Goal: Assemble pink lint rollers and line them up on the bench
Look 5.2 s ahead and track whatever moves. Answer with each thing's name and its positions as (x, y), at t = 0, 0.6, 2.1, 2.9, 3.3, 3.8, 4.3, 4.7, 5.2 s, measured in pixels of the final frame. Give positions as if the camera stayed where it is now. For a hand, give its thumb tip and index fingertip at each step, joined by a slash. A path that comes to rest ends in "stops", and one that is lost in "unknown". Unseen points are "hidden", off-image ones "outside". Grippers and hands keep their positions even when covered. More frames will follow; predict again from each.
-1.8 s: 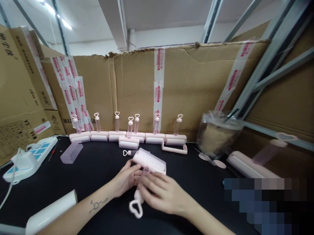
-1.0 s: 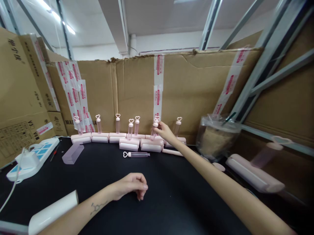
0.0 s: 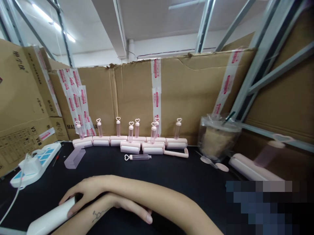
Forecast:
white adhesive roll: (53, 218) (137, 174) (147, 177) stops
translucent handle with heart loop: (139, 157) (139, 158) (144, 164) (144, 165) (144, 166) (143, 166) (147, 170) (136, 196) (127, 181)
pink U-shaped roller frame: (176, 153) (176, 153) (194, 178) (161, 157) (160, 158) (158, 158) (160, 157) (154, 172) (130, 155)
left hand: (157, 223)/(150, 221) (132, 159)/(133, 161) (141, 169)/(143, 162) (144, 170)/(144, 164) (147, 170)/(145, 167) (146, 169)/(146, 165) (150, 175)/(151, 168) (150, 178)/(149, 174) (135, 163)/(133, 159)
right hand: (83, 215)/(75, 214) (148, 179)/(142, 169) (184, 167)/(179, 157) (161, 160)/(161, 157) (159, 160)/(154, 149) (157, 162)/(152, 152) (157, 161)/(153, 150) (156, 144)/(147, 148) (152, 187)/(144, 172)

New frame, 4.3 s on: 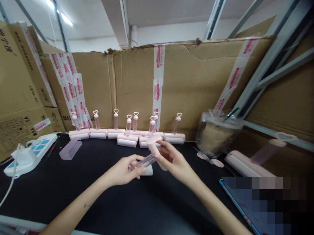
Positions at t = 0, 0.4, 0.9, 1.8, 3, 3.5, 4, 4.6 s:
white adhesive roll: (145, 171) (143, 170) (141, 170) (162, 147) (143, 172) (145, 177) (144, 178) (144, 182)
translucent handle with heart loop: (142, 163) (130, 189) (121, 174) (130, 171) hidden (127, 176) stops
pink U-shaped roller frame: (156, 151) (150, 167) (127, 147) (139, 173) (140, 180) stops
round pink end cap: (202, 155) (202, 155) (202, 155) (202, 155) (200, 155) (186, 161) (183, 153) (145, 160)
thin metal tool: (206, 157) (206, 157) (206, 157) (206, 157) (197, 150) (179, 156) (196, 164) (196, 164)
left hand: (146, 169)/(146, 161) (144, 172)/(144, 167) (130, 156)/(128, 153) (136, 177)/(134, 168) (146, 172)/(141, 155) (149, 181)/(146, 160) (149, 182)/(146, 160) (151, 177)/(149, 162)
right hand: (153, 155)/(150, 144) (153, 138)/(143, 141) (147, 180)/(139, 165) (165, 149)/(165, 145) (199, 155)/(200, 157) (186, 163)/(188, 166) (182, 149)/(184, 155) (152, 161)/(147, 158)

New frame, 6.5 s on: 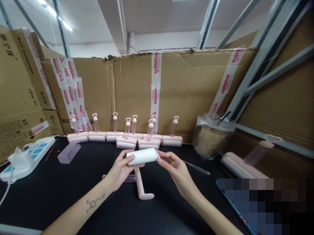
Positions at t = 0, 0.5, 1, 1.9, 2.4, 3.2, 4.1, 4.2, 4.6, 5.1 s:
white adhesive roll: (142, 156) (144, 158) (156, 162) (160, 162) (157, 163) (145, 170) stops
translucent handle with heart loop: (128, 178) (128, 178) (128, 178) (134, 186) (137, 192) (144, 209) (145, 207) (145, 207) (146, 208) (143, 208)
pink U-shaped roller frame: (139, 182) (139, 182) (139, 182) (148, 170) (150, 171) (146, 182) stops
left hand: (134, 155)/(134, 151) (135, 157)/(135, 153) (137, 161)/(138, 154) (150, 182)/(137, 159) (153, 181)/(147, 166) (144, 166)/(140, 166) (143, 165)/(136, 163) (143, 165)/(136, 164) (142, 165)/(135, 164) (143, 168)/(136, 165)
right hand: (159, 158)/(158, 155) (158, 167)/(158, 156) (164, 156)/(160, 154) (162, 159)/(160, 152) (158, 159)/(158, 157) (158, 162)/(159, 173) (156, 165)/(158, 168) (156, 166)/(158, 168) (156, 165)/(157, 167) (156, 163)/(155, 170)

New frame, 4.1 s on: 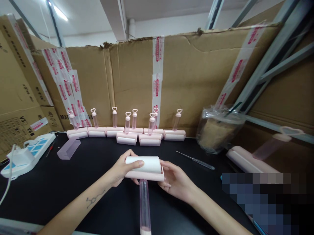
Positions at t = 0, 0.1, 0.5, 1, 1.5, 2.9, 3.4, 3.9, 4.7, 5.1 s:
white adhesive roll: (144, 164) (144, 165) (144, 165) (143, 166) (145, 167) (145, 154) (147, 155) (147, 154) (153, 158) (152, 156)
translucent handle with heart loop: (145, 206) (145, 206) (147, 207) (143, 207) (148, 210) (149, 194) (148, 176) (149, 199) (147, 199) (143, 195)
pink U-shaped roller frame: (145, 176) (145, 176) (146, 176) (144, 178) (147, 180) (148, 165) (148, 164) (150, 163) (151, 169) (149, 167)
translucent purple roller cover: (69, 148) (69, 148) (69, 148) (69, 148) (69, 148) (69, 148) (68, 147) (87, 142) (154, 150) (152, 154)
left hand: (143, 161)/(136, 160) (143, 162)/(136, 160) (143, 162)/(135, 160) (143, 164)/(136, 161) (144, 164)/(136, 162) (153, 179)/(154, 174) (151, 176)/(153, 174) (147, 172)/(150, 175) (153, 183)/(155, 178) (152, 180)/(154, 176)
right hand: (158, 161)/(159, 164) (158, 162)/(160, 164) (157, 161)/(158, 163) (157, 159)/(156, 166) (158, 158)/(160, 166) (137, 144)/(138, 140) (61, 165)/(57, 151) (84, 153)/(82, 138) (164, 142)/(157, 141) (158, 159)/(154, 149)

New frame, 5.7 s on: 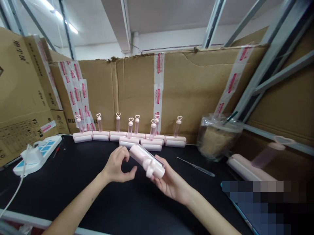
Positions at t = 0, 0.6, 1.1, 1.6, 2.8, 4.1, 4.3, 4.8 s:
white adhesive roll: (148, 159) (113, 146) (109, 146) stops
translucent handle with heart loop: (149, 168) (109, 129) stops
pink U-shaped roller frame: (146, 163) (113, 139) (109, 141) stops
translucent purple roller cover: (150, 157) (113, 147) (109, 148) stops
pink lint roller with heart handle: (176, 140) (176, 140) (176, 140) (176, 140) (177, 138) (146, 180) (146, 182) (136, 173)
translucent purple roller cover: (175, 144) (175, 144) (175, 144) (175, 144) (174, 142) (157, 178) (157, 180) (167, 159)
left hand: (137, 168)/(132, 162) (112, 138)/(111, 137) (108, 141)/(106, 138) (110, 142)/(99, 132) (138, 177)/(138, 180) (143, 173)/(141, 167) (143, 175)/(138, 169) (133, 166)/(134, 158)
right hand: (154, 156)/(146, 165) (145, 167)/(138, 174) (144, 174)/(138, 177) (143, 180)/(143, 184) (176, 132)/(180, 132) (154, 163)/(151, 155) (150, 167)/(147, 159) (171, 156)/(172, 146)

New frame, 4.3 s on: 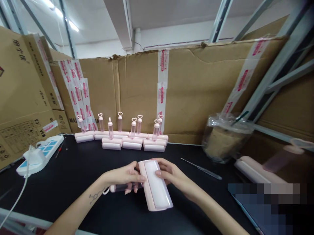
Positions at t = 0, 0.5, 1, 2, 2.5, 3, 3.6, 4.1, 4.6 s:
pink lint roller with heart handle: (149, 185) (139, 174) (140, 173) (145, 164) (142, 174) (144, 178) (145, 179) (146, 179) (145, 176)
translucent purple roller cover: (161, 183) (171, 161) (161, 158) (162, 155) stops
left hand: (146, 179)/(141, 171) (135, 169)/(136, 160) (136, 169)/(136, 161) (136, 154)/(135, 154) (144, 171)/(141, 164) (146, 175)/(143, 167) (147, 174)/(142, 166) (147, 175)/(142, 166) (145, 173)/(142, 158)
right hand: (154, 171)/(150, 161) (175, 158)/(176, 147) (166, 165)/(175, 162) (157, 162)/(152, 156) (157, 171)/(156, 169) (160, 174)/(161, 170) (160, 173)/(161, 170) (158, 173)/(162, 172) (156, 162)/(153, 160)

